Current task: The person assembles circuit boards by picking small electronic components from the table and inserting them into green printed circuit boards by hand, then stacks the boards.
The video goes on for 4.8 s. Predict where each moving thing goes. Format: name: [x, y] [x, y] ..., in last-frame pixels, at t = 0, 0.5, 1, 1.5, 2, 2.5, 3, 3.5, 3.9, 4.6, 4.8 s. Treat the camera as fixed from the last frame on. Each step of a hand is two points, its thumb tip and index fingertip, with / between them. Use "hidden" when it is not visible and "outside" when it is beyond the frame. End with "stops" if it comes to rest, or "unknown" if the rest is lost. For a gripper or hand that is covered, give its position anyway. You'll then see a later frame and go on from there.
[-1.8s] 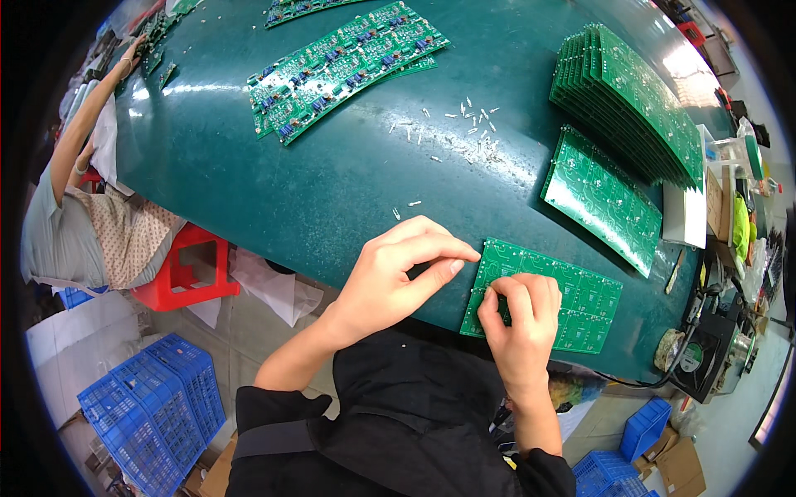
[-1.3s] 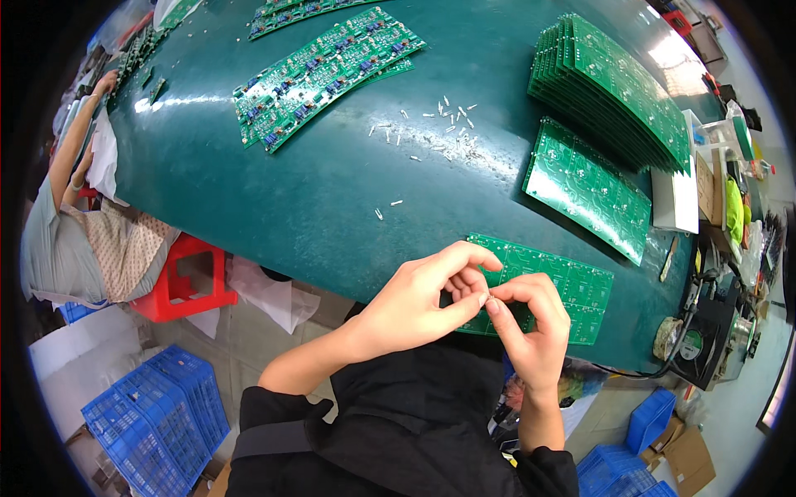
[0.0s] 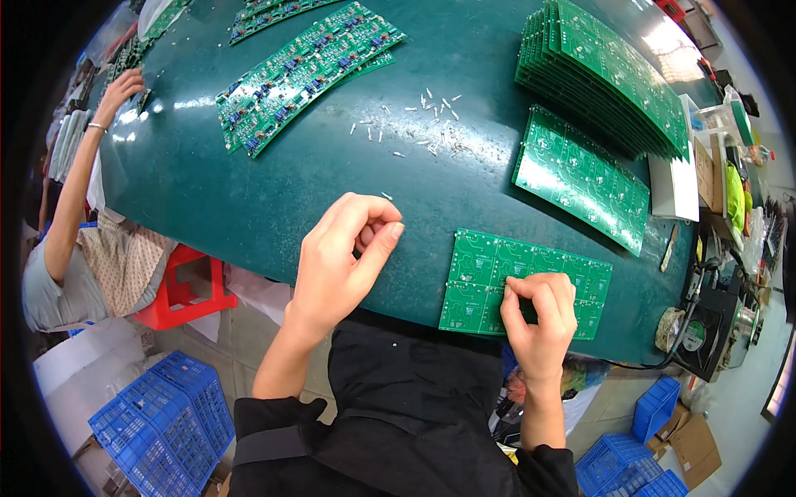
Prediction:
small silver pin component: hidden [473, 289] [541, 295] [538, 289] [539, 289] hidden hidden hidden hidden hidden hidden
small silver pin component: [387, 195] [387, 195] hidden hidden hidden [484, 286] [562, 307] [565, 295] [564, 294] hidden hidden
left hand: [395, 226]/[389, 219] [461, 290]/[469, 266] [406, 224]/[412, 209] [385, 205]/[385, 198] [404, 226]/[406, 215] [477, 284]/[485, 262] [489, 229]/[499, 211] [414, 153]/[412, 145] [426, 163]/[423, 151] [545, 324]/[555, 296] [554, 330]/[566, 299]
right hand: [509, 290]/[515, 286] [517, 299]/[521, 288] [542, 300]/[549, 297] [541, 296]/[546, 289] [541, 296]/[547, 290] [544, 302]/[551, 289] [565, 312]/[572, 309] [567, 301]/[574, 297] [566, 300]/[573, 295] [553, 330]/[563, 318] [555, 332]/[566, 325]

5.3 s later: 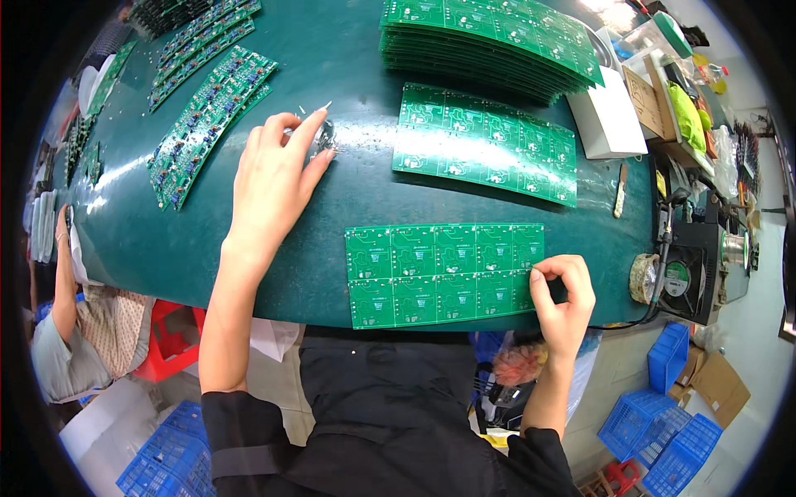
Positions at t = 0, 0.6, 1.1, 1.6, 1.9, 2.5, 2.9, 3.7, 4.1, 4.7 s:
green circuit board panel: [442, 275] [442, 275] [442, 275] [442, 275] [442, 275] [442, 275] [463, 250] stops
small silver pin component: hidden hidden hidden [396, 293] [411, 312] [419, 309] [423, 299] [410, 299] [405, 297] hidden
left hand: [322, 149]/[323, 125] [306, 147]/[302, 139] [316, 203]/[318, 191] [385, 292]/[388, 266] [398, 318]/[400, 277] [378, 316]/[376, 267] [402, 313]/[410, 262] [313, 179]/[309, 173] [327, 207]/[324, 197] [424, 306]/[425, 274]
right hand: [537, 272]/[543, 270] [532, 270]/[539, 268] [534, 272]/[539, 268] [539, 274]/[537, 265] [416, 318]/[419, 302] [418, 312]/[426, 306] [427, 301]/[430, 294] [417, 303]/[416, 299] [413, 302]/[411, 300] [442, 306]/[446, 296]

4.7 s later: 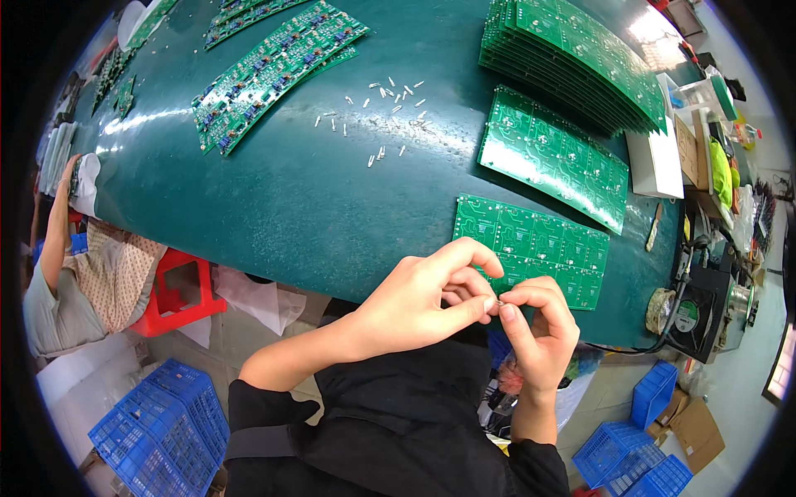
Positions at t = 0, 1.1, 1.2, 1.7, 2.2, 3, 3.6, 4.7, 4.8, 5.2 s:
left hand: [487, 302]/[492, 272] [403, 142]/[400, 129] [402, 145]/[400, 133] [412, 153]/[409, 139] [512, 296]/[517, 263] [407, 138]/[413, 118] [407, 131]/[401, 123] [480, 272]/[483, 262] [480, 274]/[485, 266] [513, 302]/[521, 279]

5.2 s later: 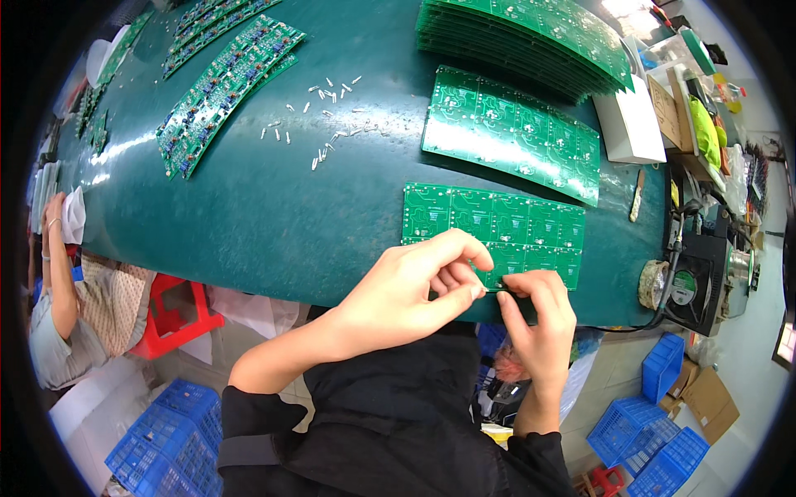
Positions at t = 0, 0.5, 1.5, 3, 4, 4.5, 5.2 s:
green circuit board panel: [493, 240] [493, 240] [493, 240] [493, 240] [492, 244] [490, 245] [520, 137]
small silver pin component: [488, 292] [520, 311] [534, 288] hidden hidden hidden hidden
left hand: [474, 291]/[482, 265] [512, 314]/[521, 283] [322, 132]/[327, 126] [420, 248]/[434, 227] [391, 242]/[396, 203] [388, 254]/[392, 220] [433, 105]/[428, 88]
right hand: [506, 296]/[513, 290] [522, 311]/[530, 304] [536, 292]/[543, 289] [570, 292]/[575, 286] [561, 292]/[566, 283] [575, 283]/[586, 257] [595, 197]/[605, 174]

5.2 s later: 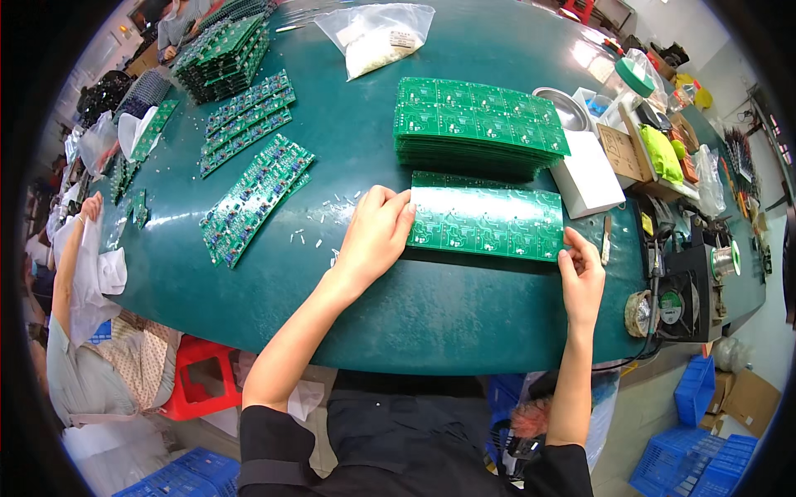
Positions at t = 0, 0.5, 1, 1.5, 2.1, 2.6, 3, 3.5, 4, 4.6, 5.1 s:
green circuit board panel: [255, 196] [255, 196] [247, 175] [285, 223] [499, 321] [492, 319] stops
small silver pin component: hidden hidden hidden hidden hidden hidden [422, 361] [454, 323] [444, 326] [441, 327] hidden
left hand: [412, 209]/[409, 195] [392, 209]/[389, 186] [234, 198]/[237, 172] [244, 253]/[259, 245] [309, 235]/[311, 224] [352, 274]/[346, 265] [415, 367]/[416, 335] [331, 267]/[324, 251] [332, 260]/[328, 257] [385, 316]/[384, 311] [433, 339]/[432, 317]
right hand: [562, 253]/[567, 230] [571, 254]/[576, 232] [593, 270]/[594, 250] [492, 304]/[480, 269] [557, 328]/[574, 294] [517, 323]/[520, 307] [423, 362]/[423, 351] [457, 327]/[459, 323] [450, 329]/[450, 325] [447, 331]/[446, 324] [445, 345]/[448, 332]

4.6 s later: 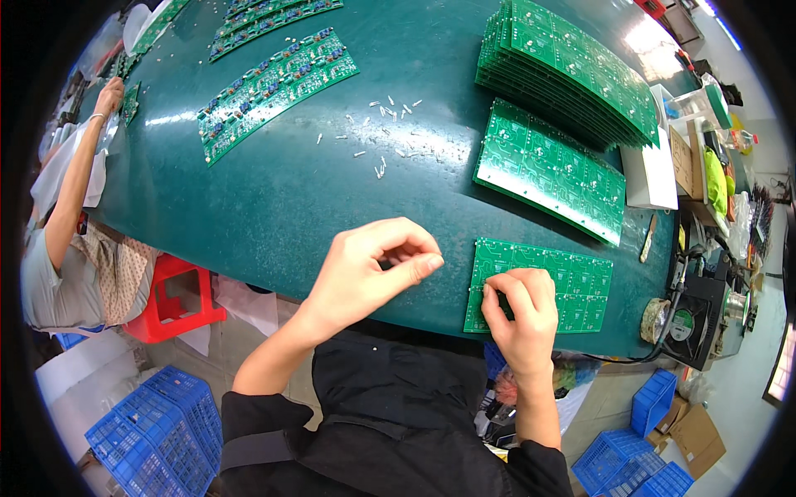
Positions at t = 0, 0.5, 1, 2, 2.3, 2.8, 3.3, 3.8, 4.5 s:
small silver pin component: hidden [492, 303] [522, 285] [523, 285] [517, 284] hidden hidden hidden hidden
small silver pin component: hidden hidden hidden hidden hidden [526, 310] [555, 287] [550, 288] [546, 286]
left hand: [430, 260]/[428, 253] [481, 301]/[483, 273] [376, 175]/[373, 159] [419, 219]/[429, 212] [450, 246]/[452, 234] [516, 308]/[522, 281] [385, 160]/[385, 148] [362, 170]/[360, 160] [435, 209]/[436, 205]
right hand: [488, 289]/[493, 282] [493, 309]/[502, 295] [524, 290]/[531, 287] [524, 292]/[532, 290] [520, 291]/[528, 289] [528, 312]/[535, 304] [555, 292]/[563, 291] [552, 292]/[558, 292] [549, 292]/[556, 289]

